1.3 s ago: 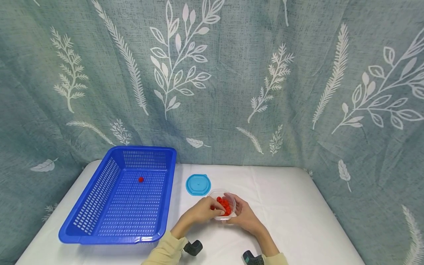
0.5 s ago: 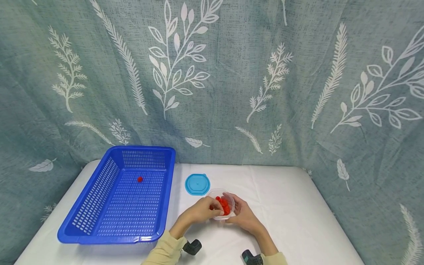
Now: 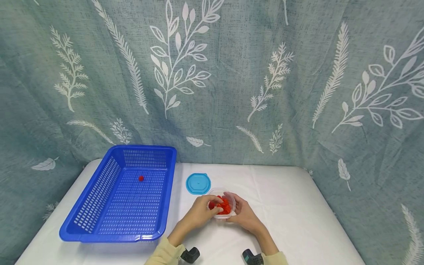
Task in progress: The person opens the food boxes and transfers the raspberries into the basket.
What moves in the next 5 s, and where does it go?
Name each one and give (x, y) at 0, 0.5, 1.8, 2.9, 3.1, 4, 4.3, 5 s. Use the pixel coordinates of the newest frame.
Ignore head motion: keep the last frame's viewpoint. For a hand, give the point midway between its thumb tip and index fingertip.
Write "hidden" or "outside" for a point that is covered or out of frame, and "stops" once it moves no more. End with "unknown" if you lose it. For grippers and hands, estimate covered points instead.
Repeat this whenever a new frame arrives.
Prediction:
red raspberry: hidden (219, 207) (204, 212) (155, 175) (151, 172) (138, 160) (140, 165) (134, 174)
left hand: (227, 204) (226, 203) (215, 210) (164, 174) (160, 171) (149, 160) (150, 165) (144, 174)

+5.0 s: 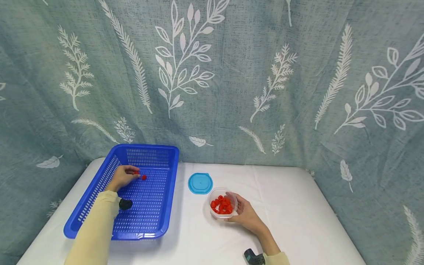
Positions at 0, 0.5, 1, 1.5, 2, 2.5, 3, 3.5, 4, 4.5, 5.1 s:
left hand: (147, 173) (148, 174) (153, 155) (179, 161) (218, 195) (227, 200) (227, 198) (226, 200) (226, 204) (227, 202) (229, 207)

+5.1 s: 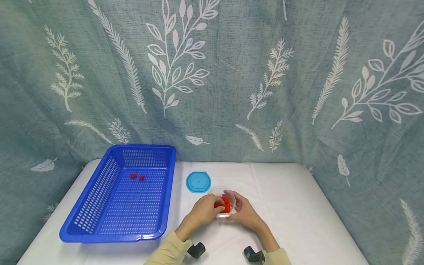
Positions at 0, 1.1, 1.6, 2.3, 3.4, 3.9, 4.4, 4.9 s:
red raspberry: hidden hidden (220, 203) (214, 204) (157, 189) (137, 170) (137, 164) (134, 183)
left hand: (228, 205) (228, 204) (227, 200) (221, 202) (166, 187) (146, 168) (147, 164) (143, 183)

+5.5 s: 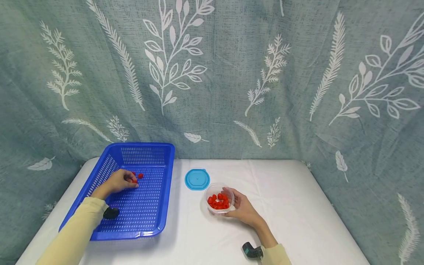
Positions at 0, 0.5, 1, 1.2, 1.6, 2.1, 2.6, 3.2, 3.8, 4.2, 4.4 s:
left hand: (144, 183) (142, 179) (149, 164) (158, 162) (192, 173) (221, 188) (228, 200) (229, 201) (229, 203) (227, 202) (226, 204)

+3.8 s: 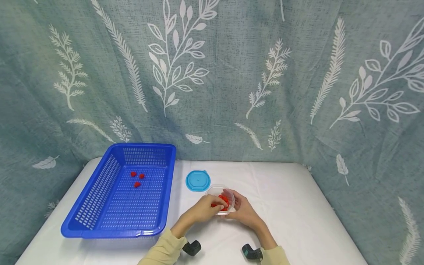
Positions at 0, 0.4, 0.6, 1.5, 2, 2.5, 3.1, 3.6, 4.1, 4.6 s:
red raspberry: hidden hidden hidden hidden hidden (216, 200) (222, 202) (209, 206) (171, 183) (136, 161)
left hand: (230, 204) (227, 204) (226, 205) (225, 206) (222, 205) (225, 199) (230, 202) (220, 205) (174, 182) (149, 160)

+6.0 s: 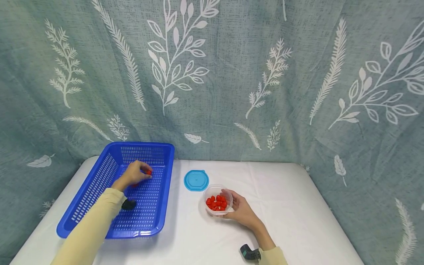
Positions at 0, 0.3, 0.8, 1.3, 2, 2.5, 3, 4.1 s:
left hand: (159, 173) (159, 174) (158, 162) (177, 180) (219, 206) (223, 196) (224, 198) (224, 201)

